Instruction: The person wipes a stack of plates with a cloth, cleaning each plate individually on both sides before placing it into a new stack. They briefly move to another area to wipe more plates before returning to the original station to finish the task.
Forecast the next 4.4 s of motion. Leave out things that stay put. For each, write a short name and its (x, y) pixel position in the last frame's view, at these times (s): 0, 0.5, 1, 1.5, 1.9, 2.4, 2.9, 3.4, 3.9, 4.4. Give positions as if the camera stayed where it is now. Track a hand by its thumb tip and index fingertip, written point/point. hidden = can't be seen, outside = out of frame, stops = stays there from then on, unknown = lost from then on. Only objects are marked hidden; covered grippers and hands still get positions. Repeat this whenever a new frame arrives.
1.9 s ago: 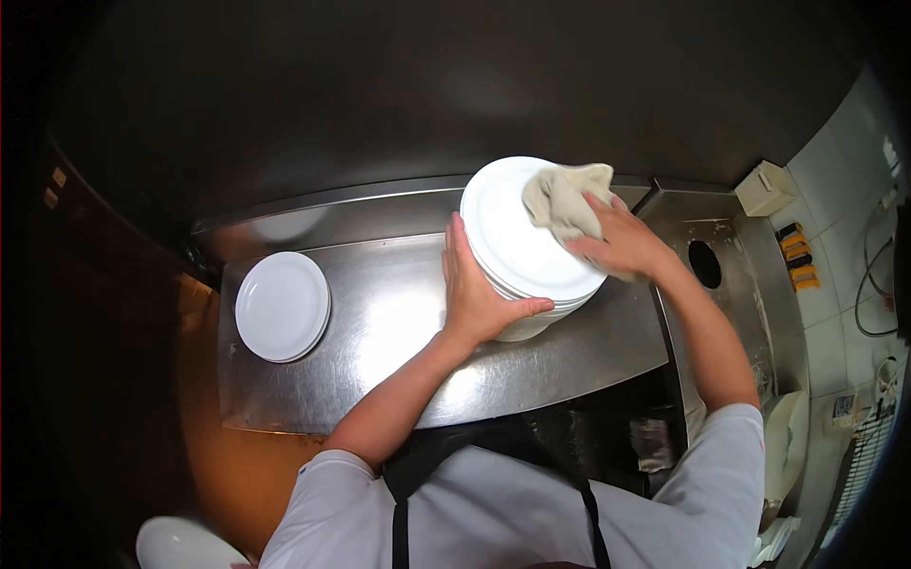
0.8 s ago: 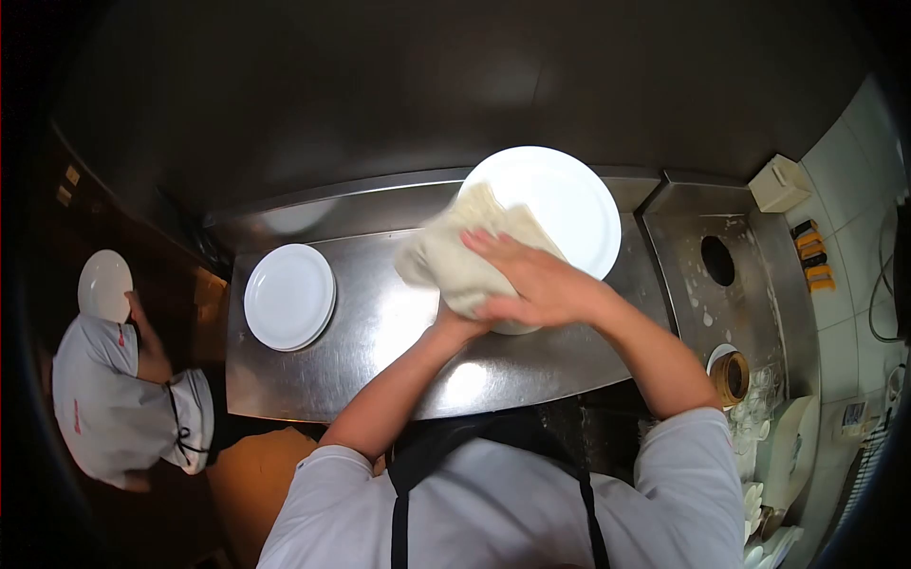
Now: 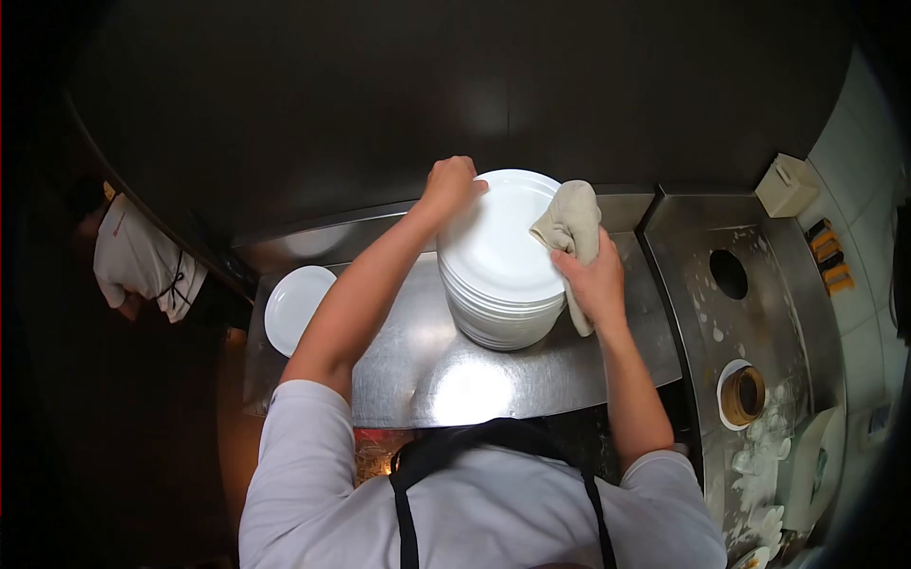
beige cloth: (571, 228) (586, 223) (553, 147) (294, 231) (259, 324) (297, 336) (292, 400) (346, 368) (380, 270) (347, 274)
round white plate: (508, 236) (513, 232) (502, 247) (343, 344) (304, 382) (295, 364) (316, 362) (323, 346) (316, 257) (301, 338)
left hand: (482, 188)/(471, 174) (501, 170)/(477, 163) (478, 154)/(470, 163) (327, 277)/(362, 282) (282, 347)/(312, 348) (290, 337)/(319, 341) (297, 311)/(327, 317) (282, 292)/(306, 298) (301, 317)/(268, 299) (267, 365)/(260, 342)
right hand: (560, 255)/(585, 220) (575, 252)/(592, 225) (545, 224)/(538, 187) (308, 308)/(301, 269) (272, 370)/(263, 324) (312, 390)/(298, 336) (317, 440)/(283, 376) (343, 423)/(329, 356) (358, 283)/(363, 271) (346, 299)/(340, 275)

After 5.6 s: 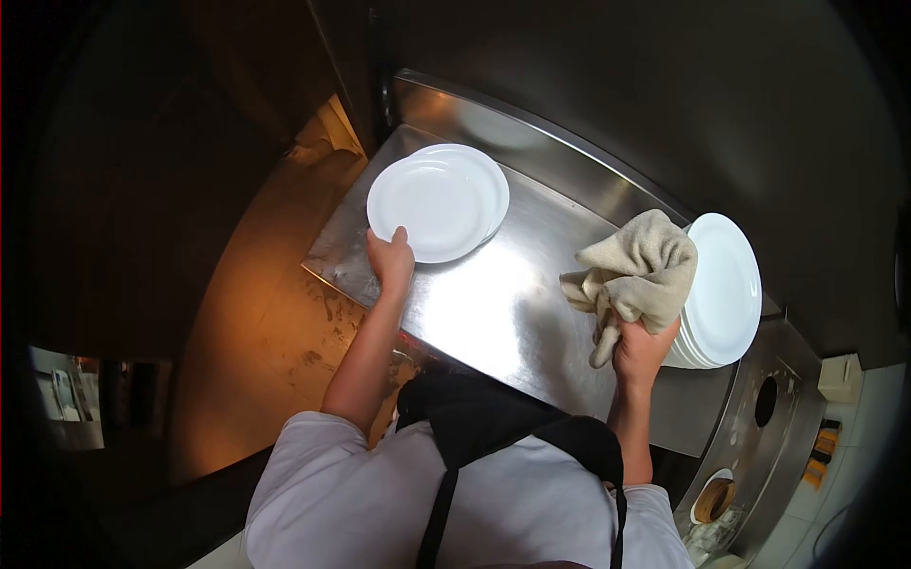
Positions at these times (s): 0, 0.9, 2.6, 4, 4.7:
beige cloth: (639, 275) (524, 185) (461, 189) (470, 210) (717, 234)
round white plate: (430, 208) (469, 199) stops
left hand: (399, 229)/(383, 222) (372, 412)/(362, 411) (343, 425)/(377, 423) (421, 240)/(418, 226) (654, 357)/(678, 341)
right hand: (619, 298)/(636, 280) (515, 217)/(529, 193) (446, 206)/(460, 173) (469, 239)/(482, 211) (688, 256)/(712, 227)

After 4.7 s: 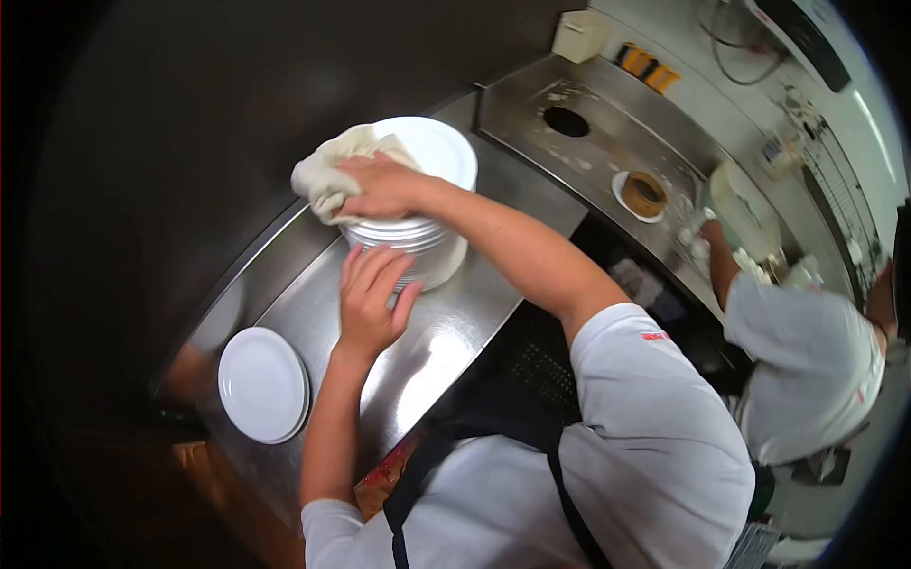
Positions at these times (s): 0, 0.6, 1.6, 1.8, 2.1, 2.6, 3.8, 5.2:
beige cloth: (339, 171) (425, 143) (356, 213) (428, 185) (444, 131) (476, 89) (286, 392) (394, 282)
round white plate: (410, 171) (410, 171) (410, 171) (410, 171) (394, 172) (400, 121) hidden (326, 306)
left hand: (414, 284)/(402, 258) (427, 221)/(391, 215) (427, 249)/(374, 208) (367, 207)/(337, 191) (350, 160)/(332, 176) (324, 121)/(320, 141) (265, 321)/(304, 320) (255, 270)/(263, 290)
right hand: (344, 211)/(335, 170) (440, 176)/(427, 135) (405, 235)/(357, 201) (474, 206)/(430, 177) (452, 149)/(447, 133) (484, 129)/(493, 95) (322, 429)/(289, 370) (393, 353)/(372, 316)

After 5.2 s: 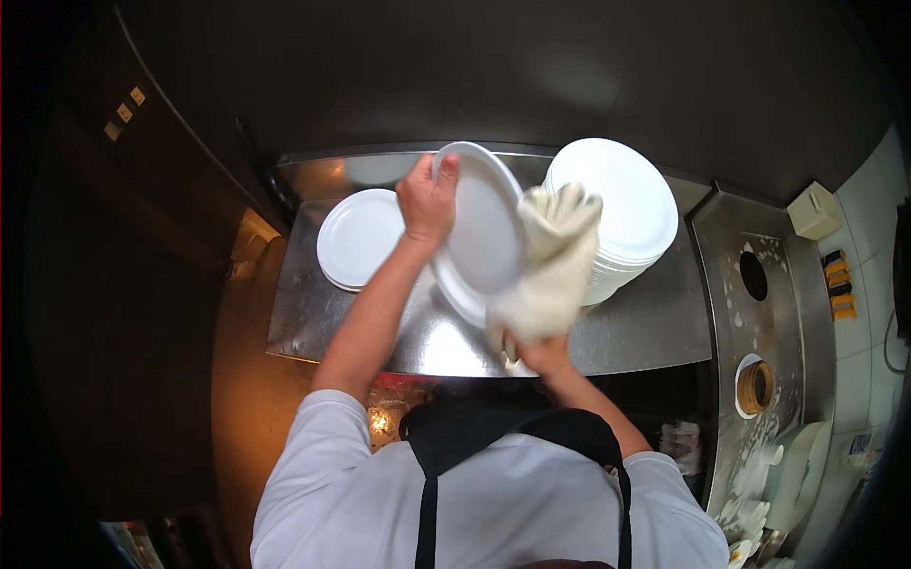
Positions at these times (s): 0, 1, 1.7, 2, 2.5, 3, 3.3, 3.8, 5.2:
beige cloth: (549, 267) (549, 179) (576, 205) (575, 234) (656, 264) (556, 180) (595, 158) (647, 217) (643, 227)
round white plate: (481, 235) (435, 232) (361, 267) (345, 268) (365, 243) (369, 235) stops
left hand: (456, 159)/(446, 179) (374, 246)/(379, 212) (328, 283)/(323, 278) (318, 286)/(312, 281) (338, 272)/(319, 277) (592, 294)/(600, 276) (614, 266)/(614, 235) (608, 262)/(607, 240) (610, 256)/(598, 234)
right hand: (497, 314)/(509, 274) (505, 212)/(527, 176) (552, 228)/(582, 199) (549, 268)/(578, 235) (632, 289)/(658, 265) (574, 226)/(569, 173) (598, 188)/(602, 152) (617, 242)/(639, 228) (604, 249)/(617, 237)

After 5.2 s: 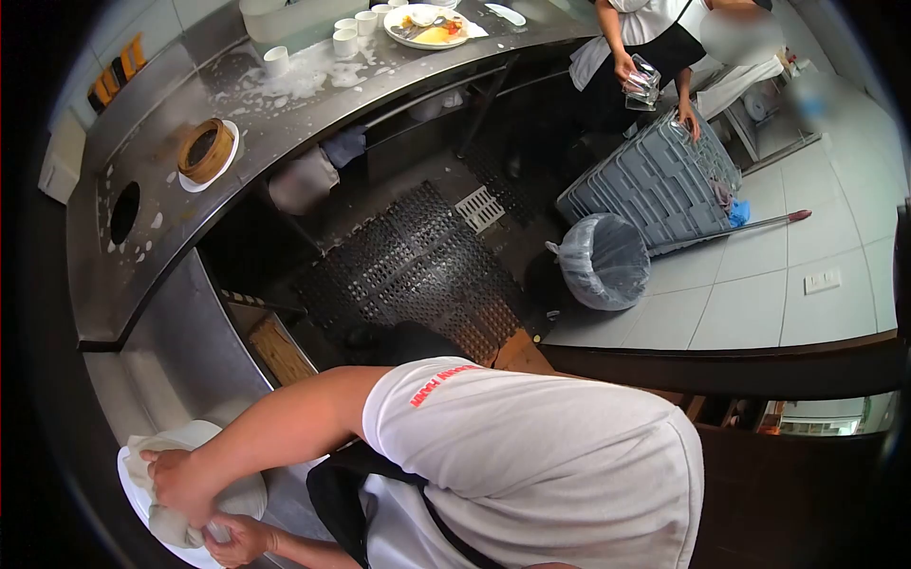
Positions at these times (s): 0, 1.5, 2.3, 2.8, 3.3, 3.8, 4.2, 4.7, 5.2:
beige cloth: (159, 491) (159, 492) (160, 493) (142, 489) (196, 551) (190, 563) (147, 505) (177, 502) (95, 483)
round white plate: (174, 494) (174, 494) (174, 494) (174, 494) (174, 494) (174, 494) (174, 494) (174, 494) (149, 520)
left hand: (200, 510)/(201, 526) (204, 511)/(201, 526) (202, 512)/(201, 525) (206, 545)/(199, 568) outside outside outside (175, 562)/(181, 556) unknown
right hand: (202, 516)/(184, 500) (202, 516)/(183, 499) (201, 513)/(183, 496) (175, 511)/(142, 477) (217, 550)/(192, 540) (212, 554)/(186, 553) (158, 497)/(136, 498) (173, 477)/(159, 494) (115, 483)/(90, 469)

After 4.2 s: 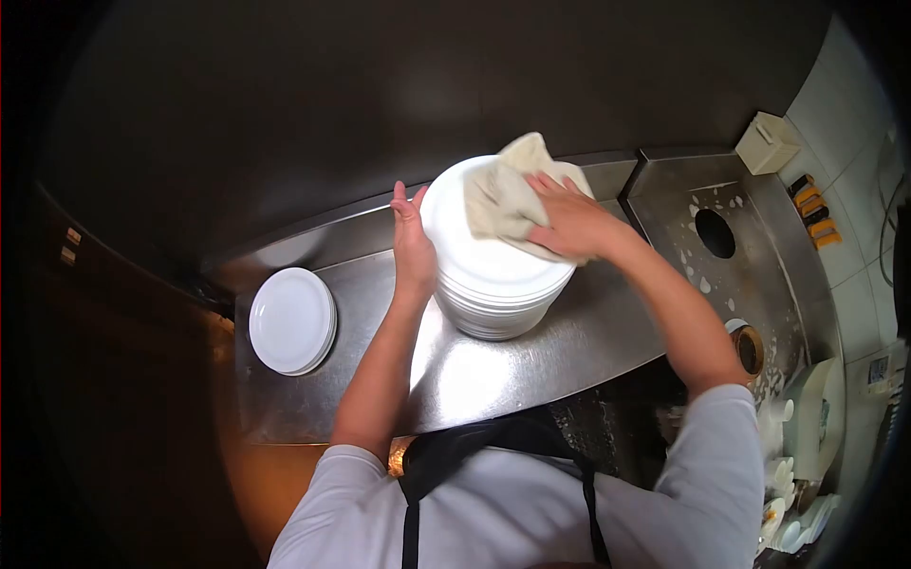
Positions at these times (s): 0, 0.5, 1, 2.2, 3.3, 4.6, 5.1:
beige cloth: (515, 199) (521, 275) (580, 156) (278, 298) (416, 264) (354, 272) (339, 386)
round white plate: (500, 225) (500, 225) (503, 190) (328, 356) (332, 232) (376, 336) (335, 347)
left hand: (385, 201)/(400, 186) (442, 178)/(436, 178) (467, 148)/(440, 143) (321, 304)/(358, 308) (299, 323)/(281, 288) (310, 304)/(329, 300) (338, 329)/(362, 335)
right hand: (525, 235)/(523, 183) (551, 299)/(535, 251) (572, 197)/(594, 161) (298, 380)/(288, 311) (386, 280)/(400, 259) (357, 334)/(347, 323) (335, 434)/(322, 379)

